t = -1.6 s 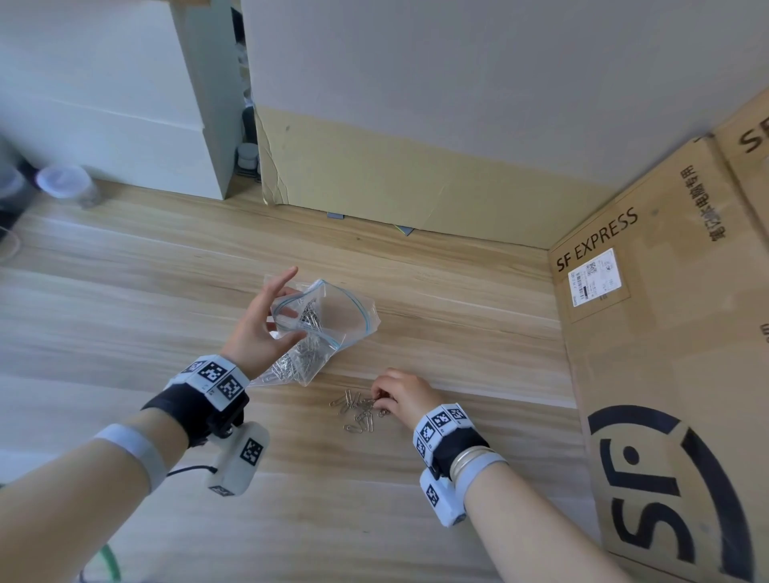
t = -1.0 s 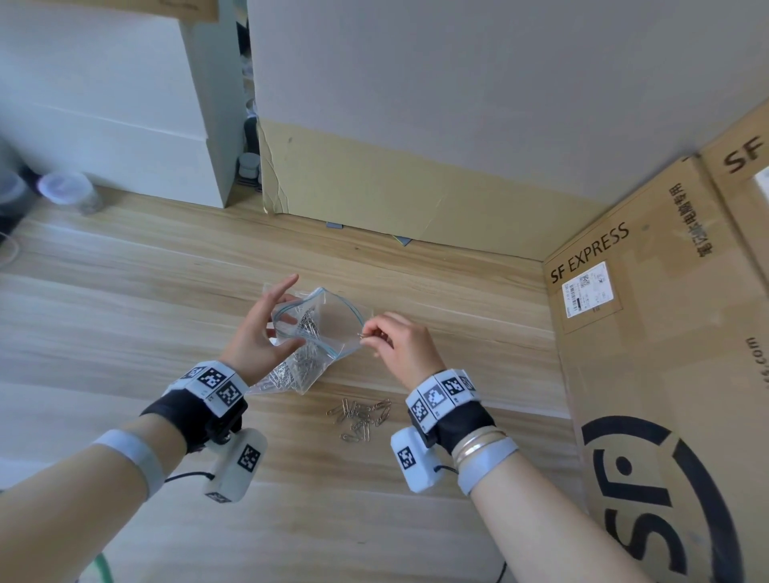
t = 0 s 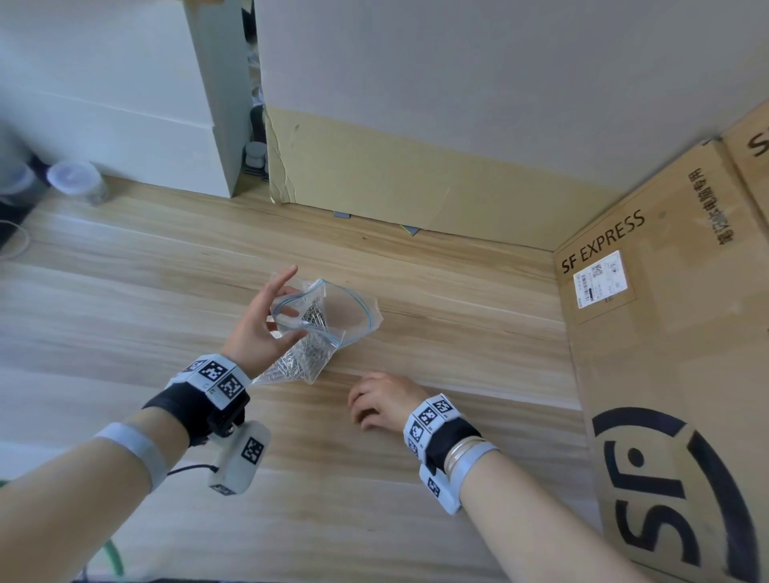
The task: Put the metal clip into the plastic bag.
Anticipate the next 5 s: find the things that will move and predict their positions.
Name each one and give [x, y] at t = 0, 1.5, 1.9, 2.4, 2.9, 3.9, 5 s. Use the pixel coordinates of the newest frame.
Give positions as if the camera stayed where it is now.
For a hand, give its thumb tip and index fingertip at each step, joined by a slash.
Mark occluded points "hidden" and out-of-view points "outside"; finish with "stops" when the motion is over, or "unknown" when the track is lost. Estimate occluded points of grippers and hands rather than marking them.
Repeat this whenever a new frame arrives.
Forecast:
right hand: [361, 425]/[356, 420] [388, 331]/[384, 330] [336, 328]/[331, 317] [396, 406]/[391, 375] [393, 403]/[395, 380] [398, 397]/[392, 392] [397, 343]/[392, 343]

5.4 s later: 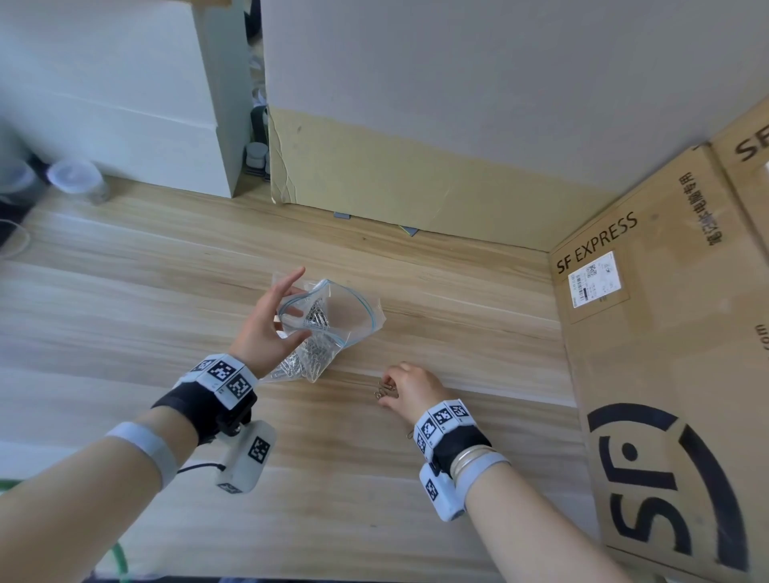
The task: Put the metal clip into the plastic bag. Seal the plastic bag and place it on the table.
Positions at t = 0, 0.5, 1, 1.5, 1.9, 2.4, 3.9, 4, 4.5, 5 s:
pinch of metal paper clips: [386, 389] [390, 375] [394, 359] hidden hidden hidden hidden hidden hidden hidden
pinch of metal paper clips: [412, 418] [412, 418] [412, 418] [412, 418] [412, 418] [406, 411] [388, 328] [363, 310] hidden hidden
left hand: [311, 330]/[301, 267] [313, 331]/[303, 268] [312, 331]/[304, 269] [315, 332]/[307, 269] [321, 334]/[316, 271] [319, 337]/[316, 275] [319, 334]/[316, 271] [321, 333]/[317, 270] [322, 330]/[317, 265] [322, 313]/[339, 258]
right hand: [378, 400]/[383, 383] [387, 395]/[385, 393] [393, 365]/[388, 365] [380, 314]/[383, 313] [418, 432]/[410, 398] [405, 407]/[404, 404] [396, 329]/[391, 329] [369, 311]/[362, 311] [373, 313]/[380, 304] [343, 335]/[345, 302]

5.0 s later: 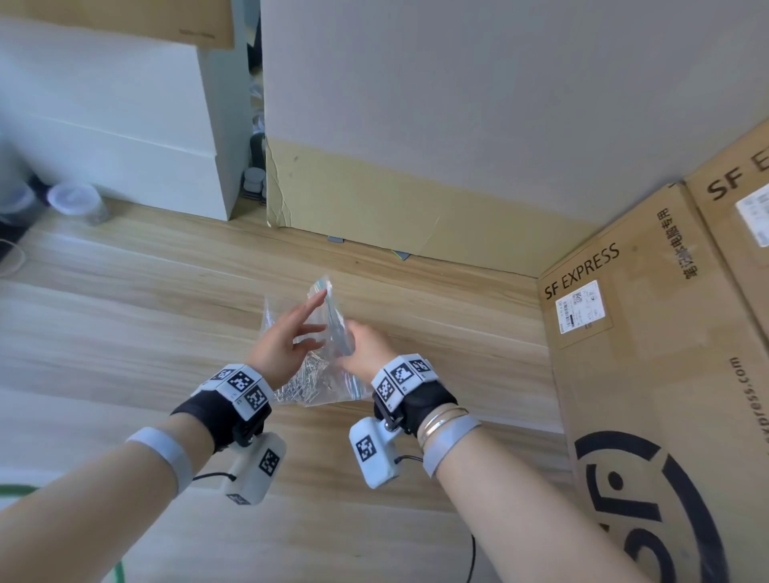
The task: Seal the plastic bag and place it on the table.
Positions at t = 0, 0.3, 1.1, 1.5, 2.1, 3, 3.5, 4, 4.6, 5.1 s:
clear zip bag of metal clips: [320, 358] [342, 361] [368, 364] [367, 364] [371, 364] [379, 361] [381, 361] [377, 356] [367, 372] [366, 371]
left hand: [312, 339]/[329, 286] [322, 301]/[319, 271] [361, 320]/[354, 323] [362, 316]/[359, 315] [362, 314]/[362, 314] [362, 306]/[348, 315] [368, 305]/[346, 318] [357, 308]/[355, 304] [343, 332]/[339, 326] [334, 357]/[322, 361]
right hand: [332, 361]/[335, 327] [380, 349]/[353, 324] [361, 321]/[365, 316] [363, 316]/[366, 316] [376, 316]/[382, 323] [439, 333]/[437, 335] [453, 335]/[461, 347] [431, 345]/[429, 340] [423, 358]/[421, 348] [397, 376]/[398, 374]

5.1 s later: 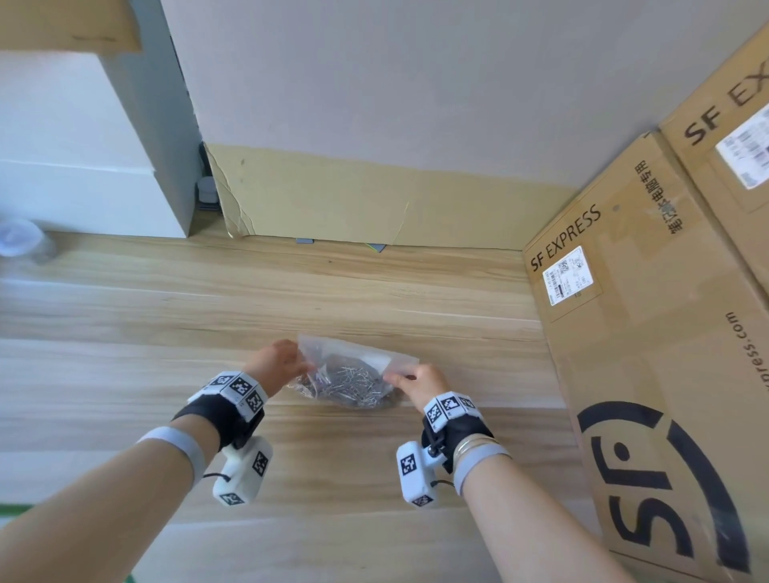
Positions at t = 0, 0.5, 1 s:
clear zip bag of metal clips: [351, 375] [365, 311] [365, 282]
left hand: [314, 365]/[303, 370] [327, 296]/[329, 311] [330, 271]/[327, 292]
right hand: [384, 376]/[386, 372] [401, 298]/[409, 300] [404, 274]/[408, 275]

